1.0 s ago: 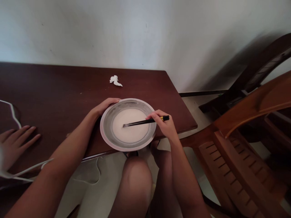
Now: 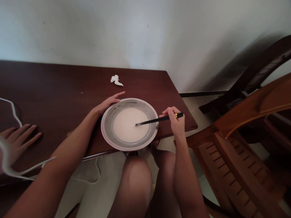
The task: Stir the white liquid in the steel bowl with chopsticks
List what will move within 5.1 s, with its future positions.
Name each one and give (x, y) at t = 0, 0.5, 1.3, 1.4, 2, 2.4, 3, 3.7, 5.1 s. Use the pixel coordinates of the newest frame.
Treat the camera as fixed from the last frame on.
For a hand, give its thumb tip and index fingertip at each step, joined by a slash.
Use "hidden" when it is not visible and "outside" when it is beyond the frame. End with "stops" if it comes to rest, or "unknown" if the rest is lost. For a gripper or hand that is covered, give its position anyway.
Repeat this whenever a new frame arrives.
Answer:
black chopsticks with gold bands: (160, 120) (151, 124) (148, 120) (155, 116) (148, 120) (148, 118) (149, 123) (150, 122) (162, 118)
right hand: (165, 107)/(161, 115) (158, 111)/(155, 118) (156, 112)/(153, 118) (159, 110)/(155, 117) (156, 113)/(153, 118) (155, 113)/(151, 117) (158, 112)/(154, 119) (158, 113)/(154, 120) (168, 106)/(163, 117)

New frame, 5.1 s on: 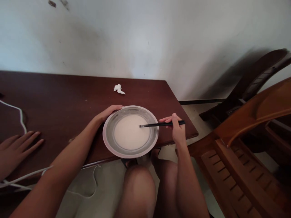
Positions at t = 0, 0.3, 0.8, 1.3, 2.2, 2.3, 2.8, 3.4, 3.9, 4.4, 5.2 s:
black chopsticks with gold bands: (162, 124) (159, 122) (163, 127) (159, 128) (154, 131) (148, 128) (155, 122) (159, 129) (150, 130) (147, 128) (151, 129)
right hand: (168, 113)/(164, 124) (165, 113)/(162, 122) (170, 112)/(165, 120) (165, 114)/(161, 121) (162, 116)/(158, 121) (156, 118)/(153, 122) (160, 116)/(156, 121) (165, 114)/(160, 122) (159, 117)/(155, 124) (155, 119)/(152, 124) (159, 117)/(155, 123)

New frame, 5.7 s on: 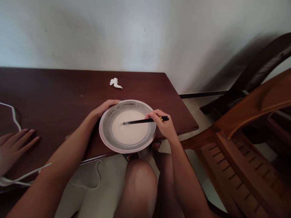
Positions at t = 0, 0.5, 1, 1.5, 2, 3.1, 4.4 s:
black chopsticks with gold bands: (145, 121) (154, 117) (159, 121) (150, 124) (145, 121) (151, 125) (149, 118)
right hand: (153, 113)/(150, 118) (158, 110)/(154, 117) (163, 108)/(159, 117) (156, 112)/(153, 119) (153, 114)/(150, 120) (157, 112)/(153, 120) (156, 111)/(153, 118)

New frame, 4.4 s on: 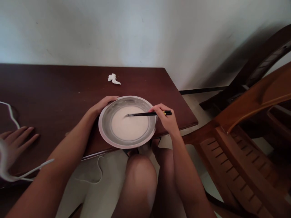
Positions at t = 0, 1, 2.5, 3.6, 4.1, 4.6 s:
black chopsticks with gold bands: (149, 114) (151, 121) (158, 116) (150, 113) (156, 116) (150, 120)
right hand: (156, 106)/(153, 113) (158, 106)/(154, 114) (162, 103)/(157, 112) (155, 107)/(151, 113) (161, 104)/(156, 112) (156, 106)/(153, 115)

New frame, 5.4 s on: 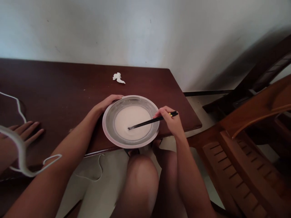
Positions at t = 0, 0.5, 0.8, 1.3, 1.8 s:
black chopsticks with gold bands: (153, 121) (151, 115) (151, 122) (150, 115) (163, 116)
right hand: (161, 107)/(158, 115) (159, 107)/(155, 115) (160, 108)/(156, 114) (159, 108)/(155, 114) (168, 103)/(163, 112)

